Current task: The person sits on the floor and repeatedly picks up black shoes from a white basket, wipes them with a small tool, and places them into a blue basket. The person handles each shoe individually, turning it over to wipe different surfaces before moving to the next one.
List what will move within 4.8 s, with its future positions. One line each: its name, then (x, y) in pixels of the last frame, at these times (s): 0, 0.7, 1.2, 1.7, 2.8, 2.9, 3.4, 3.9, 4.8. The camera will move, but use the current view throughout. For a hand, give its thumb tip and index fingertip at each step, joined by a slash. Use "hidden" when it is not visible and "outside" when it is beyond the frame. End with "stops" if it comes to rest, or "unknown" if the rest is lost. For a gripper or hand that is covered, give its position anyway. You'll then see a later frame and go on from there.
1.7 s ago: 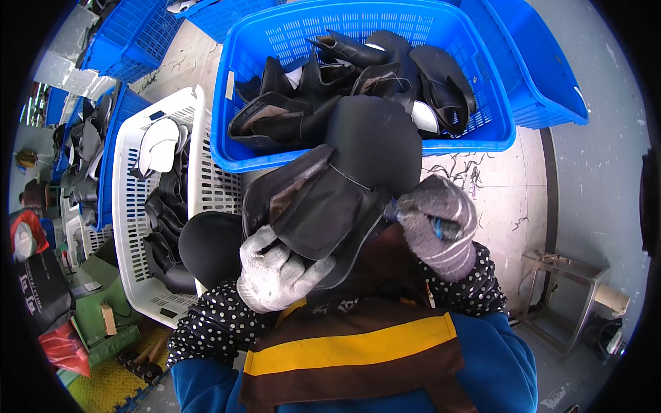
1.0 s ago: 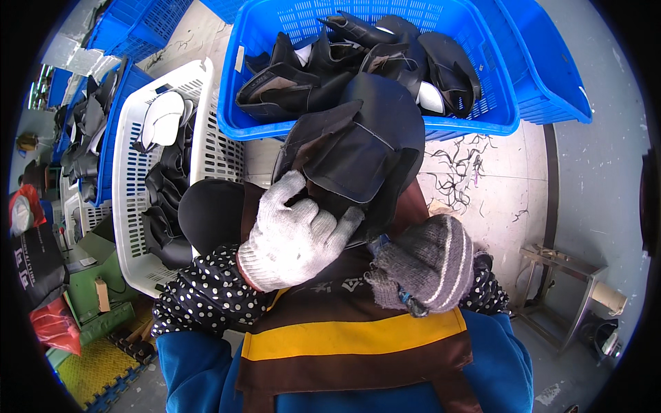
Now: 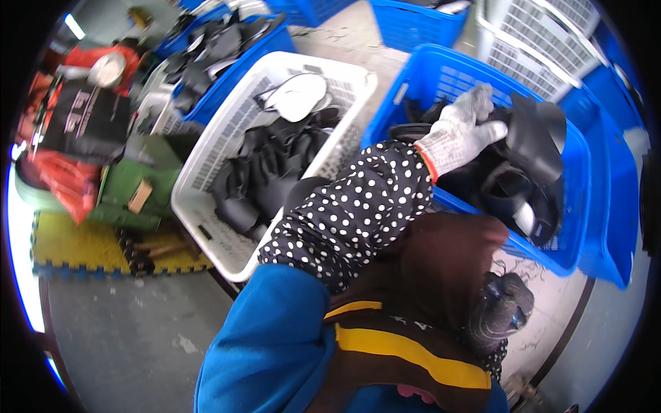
black leather shoe upper: (271, 178) (280, 181) (273, 161) (433, 216) (456, 241) (461, 238) (466, 231) (460, 239) (444, 239)
small blue bottle-shaped applicator tool: (503, 307) (467, 274) (458, 271) (523, 278) (494, 263) (492, 261) (484, 261) (454, 289) (420, 318)
left hand: (496, 131)/(482, 99) (269, 177)/(256, 181) (246, 151)/(239, 147) (414, 274)/(439, 267) (430, 241)/(436, 236) (434, 242)/(441, 240) (444, 250)/(443, 244) (439, 236)/(443, 242) (413, 201)/(419, 200)
right hand: (503, 296)/(500, 283) (464, 264)/(466, 261) (451, 268)/(456, 258) (528, 285)/(530, 256) (489, 269)/(492, 243) (488, 262)/(490, 241) (476, 259)/(480, 242) (431, 294)/(439, 274) (399, 324)/(402, 297)

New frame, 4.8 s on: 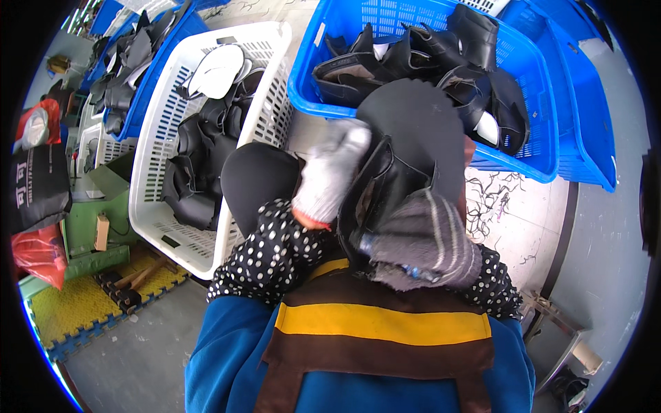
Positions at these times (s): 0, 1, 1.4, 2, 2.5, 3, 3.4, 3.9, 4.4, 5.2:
black leather shoe upper: (401, 165) (404, 171) (408, 174) (411, 166) (418, 168) (417, 162) (384, 89) (392, 28) stops
small blue bottle-shaped applicator tool: (398, 260) (491, 194) (497, 204) (463, 257) (441, 288) (463, 265) (489, 229) (515, 216) (484, 301) (472, 295)
left hand: (353, 133)/(359, 131) (357, 228)/(382, 229) (359, 227)/(387, 227) (369, 225)/(400, 215) (384, 228)/(406, 216) (384, 220)/(398, 210) (369, 80)/(360, 68) (351, 115)/(353, 93) (343, 123)/(361, 95) (327, 113)/(341, 87)
right hand: (378, 272)/(368, 242) (498, 182)/(489, 179) (491, 194)/(491, 182) (435, 249)/(443, 217) (418, 282)/(420, 260) (438, 271)/(449, 243) (467, 213)/(470, 198) (515, 210)/(514, 207) (497, 293)/(494, 294) (477, 289)/(474, 290)

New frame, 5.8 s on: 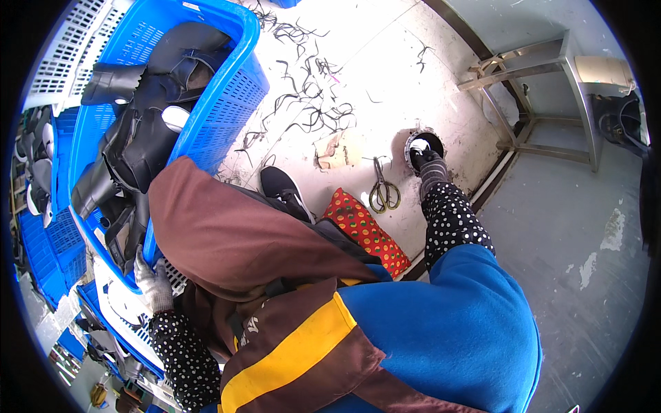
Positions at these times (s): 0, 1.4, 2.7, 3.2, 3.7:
black leather shoe upper: hidden hidden (201, 347) (169, 324) (209, 280)
small blue bottle-shaped applicator tool: (421, 155) (419, 118) (274, 141) (148, 197) (123, 316)
left hand: (157, 262)/(138, 246) (137, 336)/(131, 331) (197, 349)/(198, 350) (166, 392)/(160, 380) (186, 319)/(185, 305)
right hand: (418, 147)/(418, 150) (407, 108)/(402, 113) (242, 124)/(251, 136) (120, 189)/(135, 176) (133, 331)/(114, 302)

